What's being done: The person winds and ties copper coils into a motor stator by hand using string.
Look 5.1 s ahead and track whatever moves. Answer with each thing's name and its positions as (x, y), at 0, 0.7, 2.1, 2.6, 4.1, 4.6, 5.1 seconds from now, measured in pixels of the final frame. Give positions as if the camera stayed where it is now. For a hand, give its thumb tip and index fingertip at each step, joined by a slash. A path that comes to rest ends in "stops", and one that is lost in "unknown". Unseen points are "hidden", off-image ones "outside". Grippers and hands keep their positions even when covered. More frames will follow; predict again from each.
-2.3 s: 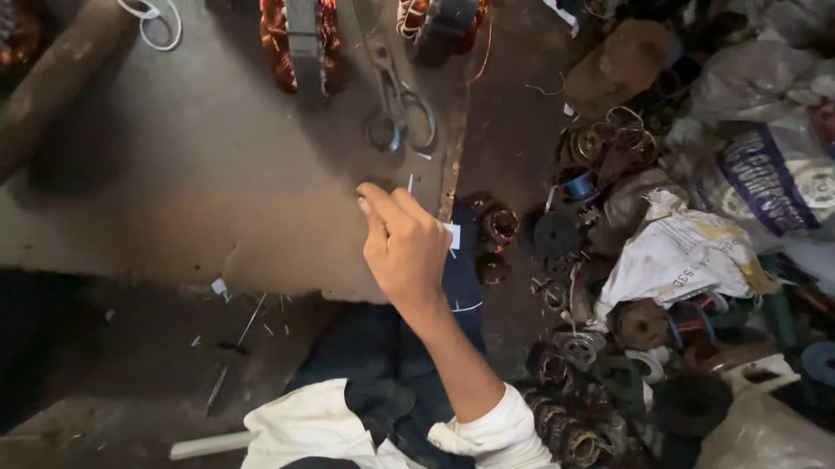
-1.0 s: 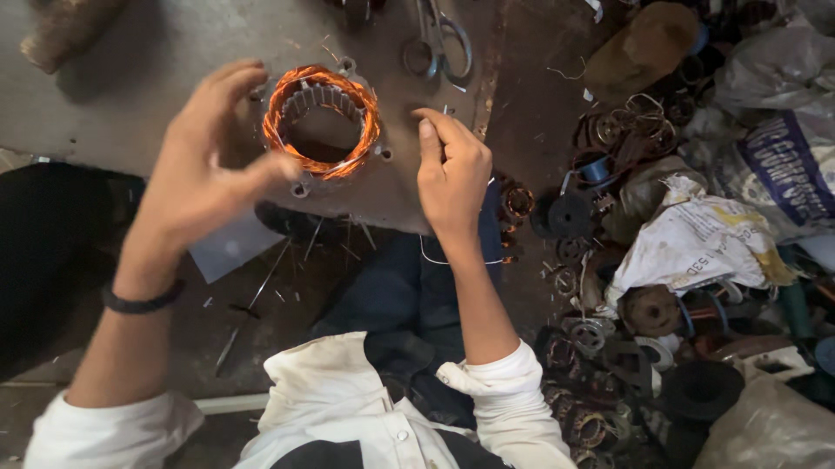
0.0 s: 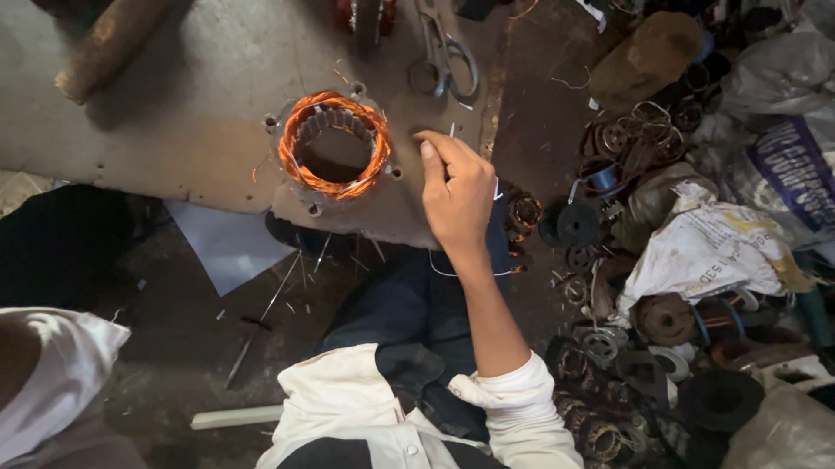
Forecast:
copper-wound motor stator: (333, 146) (326, 146) (352, 150) stops
white tying string: (438, 271) (431, 276) (469, 237) (491, 190) (481, 202) (479, 194) (485, 265)
copper wire needle: hidden hidden hidden (425, 225) (400, 221) (382, 199) hidden
left hand: (279, 146)/(254, 75) (366, 196)/(348, 159) (325, 225)/(224, 155) (365, 221)/(355, 173) (350, 201)/(362, 165) (357, 190)/(360, 129) (358, 194)/(353, 142)
right hand: (428, 142)/(423, 131) (421, 150)/(415, 139) (464, 236)/(451, 226) (435, 232)/(437, 215) (423, 236)/(423, 228) (401, 222)/(393, 199) (362, 164)/(377, 151)

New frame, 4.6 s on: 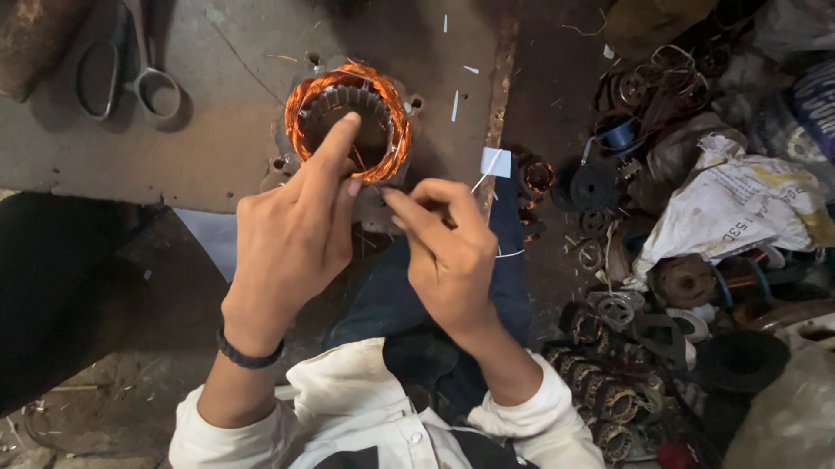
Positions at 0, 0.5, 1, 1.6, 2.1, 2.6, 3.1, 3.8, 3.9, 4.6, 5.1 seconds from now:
white tying string: (488, 175) (498, 262) (476, 231) (421, 193) (459, 223) (472, 203) (450, 204) (387, 180) (387, 189) (393, 267) (387, 297)
left hand: (351, 178)/(347, 111) (353, 183)/(341, 127) (347, 200)/(370, 164) (392, 256)/(386, 233) (423, 221)/(422, 160) (370, 252)/(391, 255) (349, 237)/(372, 238) (352, 258)/(383, 261) (351, 256)/(381, 257) (348, 216)/(379, 219) (338, 199)/(367, 223)
right hand: (402, 210)/(392, 186) (352, 154)/(368, 138) (706, 310)/(693, 315) (413, 186)/(435, 162) (540, 267)/(548, 266) (654, 282)/(664, 292) (587, 301)/(605, 295) (401, 204)/(405, 200) (407, 226)/(411, 224) (434, 358)/(433, 353) (429, 385)/(430, 380)

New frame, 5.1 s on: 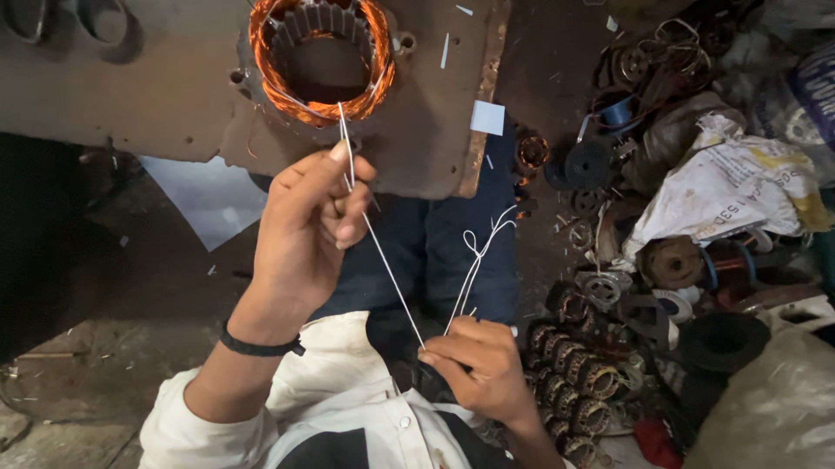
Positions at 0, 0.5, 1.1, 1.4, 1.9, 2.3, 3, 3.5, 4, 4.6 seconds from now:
white tying string: (385, 261) (392, 265) (397, 236) (371, 215) (378, 211) (405, 226) (406, 220) (401, 228) (433, 223) (435, 223)
left hand: (334, 150)/(365, 178) (346, 159)/(359, 196) (348, 168)/(377, 194) (348, 167)/(373, 203) (350, 169)/(360, 142) (346, 142)/(339, 130) (331, 156)/(349, 150) (358, 212)/(329, 203) (378, 173)/(365, 194) (339, 136)/(364, 123)
right hand: (425, 353)/(427, 348) (442, 311)/(437, 298) (437, 208)/(429, 180) (375, 160)/(354, 137) (378, 157)/(365, 155) (342, 110)/(339, 110) (355, 141)/(371, 121) (331, 132)/(335, 119) (333, 112)/(339, 100) (363, 103)/(364, 99)

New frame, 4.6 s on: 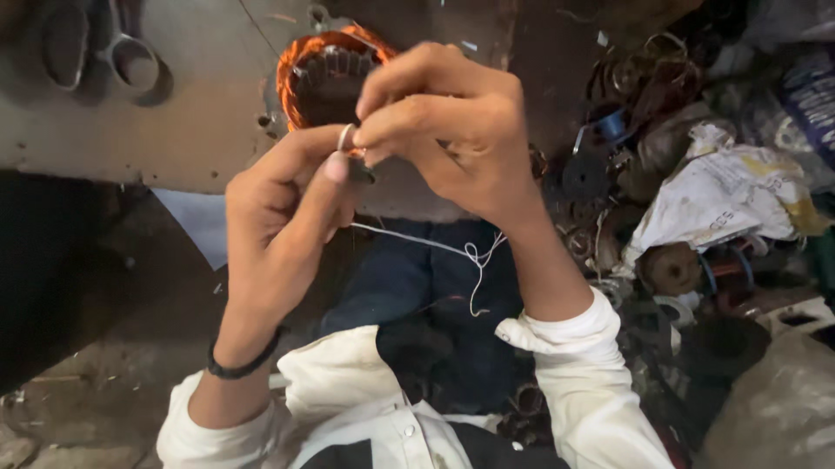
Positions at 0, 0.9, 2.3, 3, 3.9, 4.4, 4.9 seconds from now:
white tying string: (428, 242) (424, 226) (398, 234) (413, 314) (351, 324) (381, 326) (376, 283)
left hand: (335, 162)/(358, 149) (356, 151)/(367, 155) (402, 243)/(396, 240) (363, 275)/(378, 292) (303, 231)/(312, 246) (385, 164)/(376, 131) (299, 139)/(304, 105)
right hand: (358, 132)/(360, 129) (348, 109)/(346, 85) (349, 131)/(334, 87) (575, 329)/(574, 319) (592, 415)/(587, 410) (540, 297)/(540, 294) (459, 212)/(467, 205)

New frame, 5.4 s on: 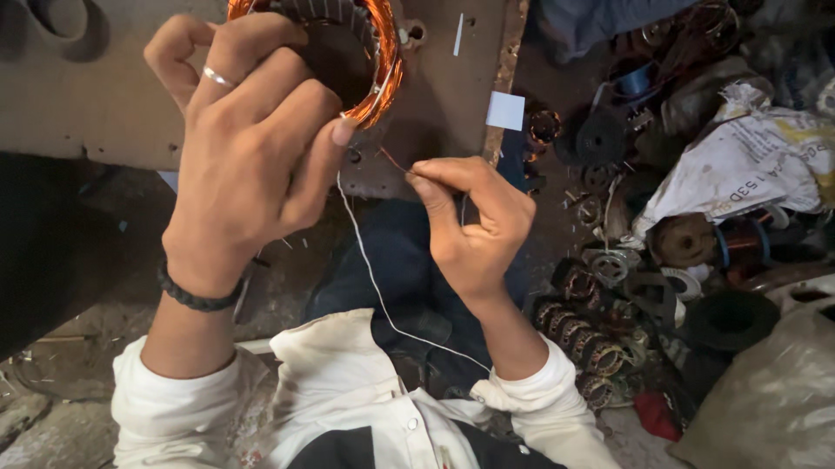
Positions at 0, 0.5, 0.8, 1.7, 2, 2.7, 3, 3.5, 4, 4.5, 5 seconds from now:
white tying string: (374, 284) (373, 287) (373, 296) (482, 202) (452, 219) (471, 183) (453, 185) (387, 184) (370, 154) (436, 214) (438, 185)
copper wire needle: (394, 160) (368, 140) (364, 126) hidden hidden hidden hidden hidden hidden hidden hidden
left hand: (343, 124)/(313, 130) (338, 128)/(340, 105) (346, 122)/(338, 108) (333, 162)/(357, 100) (364, 179)/(343, 97) (362, 161)/(347, 89) (347, 164)/(350, 88) (350, 147)/(346, 105) (361, 147)/(333, 123) (356, 119)/(394, 73) (361, 130)/(399, 89)
right hand: (419, 174)/(425, 168) (387, 141)/(398, 125) (380, 132)/(390, 124) (714, 319)/(696, 338) (661, 335)/(645, 345) (571, 250)/(578, 253) (551, 250)/(563, 237) (395, 222)/(395, 222) (429, 220)/(393, 224) (576, 263)/(546, 246) (504, 253)/(504, 228)

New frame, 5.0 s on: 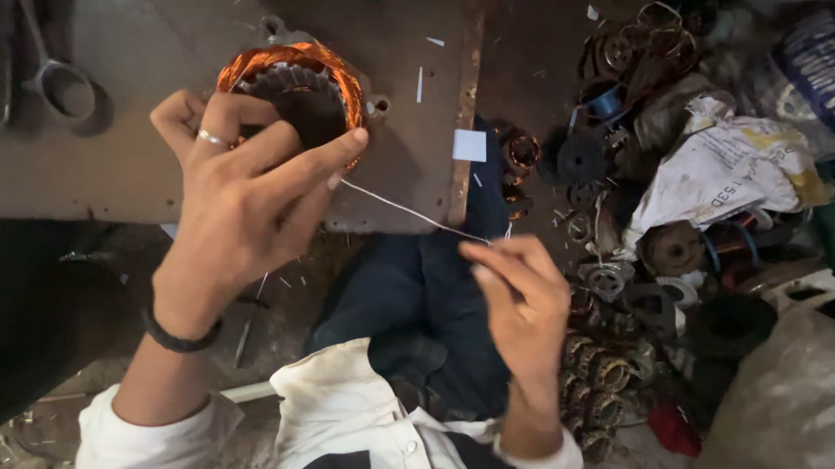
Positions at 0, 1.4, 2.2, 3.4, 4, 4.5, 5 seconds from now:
copper-wound motor stator: (290, 115) (280, 113) (283, 115) (288, 118) (286, 129) (301, 128) (296, 127)
white tying string: (415, 214) (383, 205) (364, 215) (365, 231) (424, 282) (419, 268) (375, 253)
left hand: (335, 173)/(363, 136) (325, 173)/(326, 132) (315, 183)/(341, 152) (310, 196)/(313, 169) (329, 194)/(313, 187) (337, 201)/(324, 181) (337, 198)/(318, 184)
right hand: (482, 272)/(479, 249) (542, 247)/(544, 253) (428, 229)/(444, 205) (350, 249)/(358, 264) (282, 287)/(315, 265) (488, 305)/(471, 273) (403, 203)/(417, 185)

